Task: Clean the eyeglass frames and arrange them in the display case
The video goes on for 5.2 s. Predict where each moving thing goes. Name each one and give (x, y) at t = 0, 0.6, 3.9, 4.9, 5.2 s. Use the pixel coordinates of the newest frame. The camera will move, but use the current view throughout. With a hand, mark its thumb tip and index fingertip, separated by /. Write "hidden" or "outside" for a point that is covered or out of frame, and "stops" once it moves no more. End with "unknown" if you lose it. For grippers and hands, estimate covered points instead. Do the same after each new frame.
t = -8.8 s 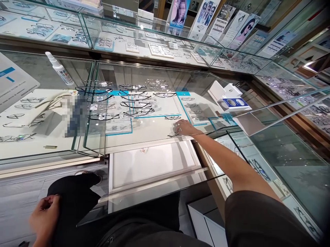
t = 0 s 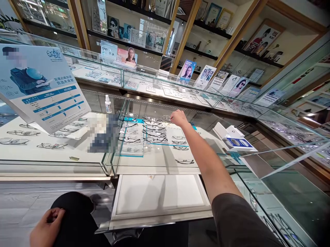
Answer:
light thin-rimmed eyeglasses: (167, 119) (172, 139) (176, 131) stops
right hand: (172, 119)/(170, 121) (178, 144)/(177, 145) (155, 165)/(153, 166) (155, 139)/(155, 139) (161, 143)/(161, 145)

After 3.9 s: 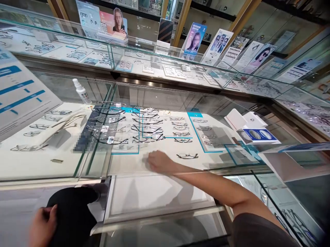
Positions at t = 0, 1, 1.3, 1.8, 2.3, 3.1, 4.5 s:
black-rimmed eyeglasses: (148, 139) (143, 134) (149, 141) (152, 203) (152, 156) (154, 158) (152, 160)
black-rimmed eyeglasses: (147, 130) (142, 128) (148, 135) (151, 198) (152, 152) (153, 145) (150, 142)
right hand: (152, 164)/(150, 164) (148, 137)/(149, 137) (156, 142)/(156, 144) (163, 205)/(163, 207) (156, 159)/(156, 159) (156, 150)/(157, 151) (151, 172)/(149, 174)

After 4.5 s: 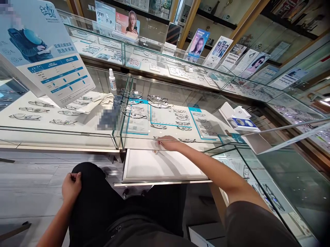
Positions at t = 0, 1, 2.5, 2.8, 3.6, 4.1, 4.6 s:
dark-rimmed eyeglasses: (160, 105) (155, 103) (157, 127) (157, 118) stops
left hand: (80, 172)/(77, 177) (74, 176)/(73, 181) (76, 178)/(74, 182) (79, 176)/(77, 180) (81, 172)/(79, 176) stops
right hand: (160, 145)/(158, 148) (160, 106)/(159, 106) (162, 130)/(161, 131) (162, 120)/(160, 122) (161, 121)/(159, 121) (160, 120)/(159, 121) (160, 119)/(158, 117)

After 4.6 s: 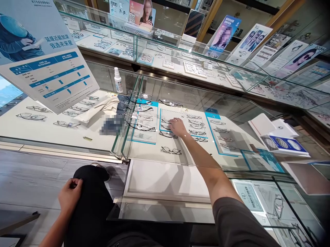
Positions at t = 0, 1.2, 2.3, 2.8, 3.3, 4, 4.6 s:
dark thin-rimmed eyeglasses: (171, 104) (171, 104) outside (167, 156) (171, 119) (169, 114) (169, 114)
right hand: (170, 125)/(168, 123) (162, 145)/(155, 142) (174, 237)/(152, 213) (166, 163)/(165, 151) (169, 123)/(173, 117) (167, 116)/(169, 116) (170, 117)/(169, 118)

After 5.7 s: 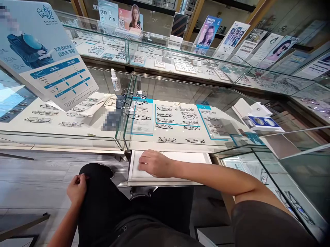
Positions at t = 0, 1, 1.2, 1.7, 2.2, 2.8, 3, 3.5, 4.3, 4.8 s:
black eyeglasses with tag: (138, 117) (138, 117) (138, 117) (138, 117) (138, 117) (138, 117) (138, 117) (138, 116) (143, 123) (157, 155)
left hand: (84, 175)/(86, 178) (84, 175)/(86, 177) (84, 175)/(86, 177) (84, 175)/(86, 177) (81, 177)/(84, 179) (77, 174)/(80, 176) (80, 161)/(82, 163) (136, 116)/(133, 113) (140, 125)/(137, 122) (148, 153)/(148, 154)
right hand: (142, 166)/(141, 169) (164, 129)/(164, 130) (166, 130)/(165, 130) (154, 147)/(152, 147) (150, 170)/(148, 169) (169, 134)/(166, 134) (185, 122)/(182, 122) (196, 120)/(195, 120) stops

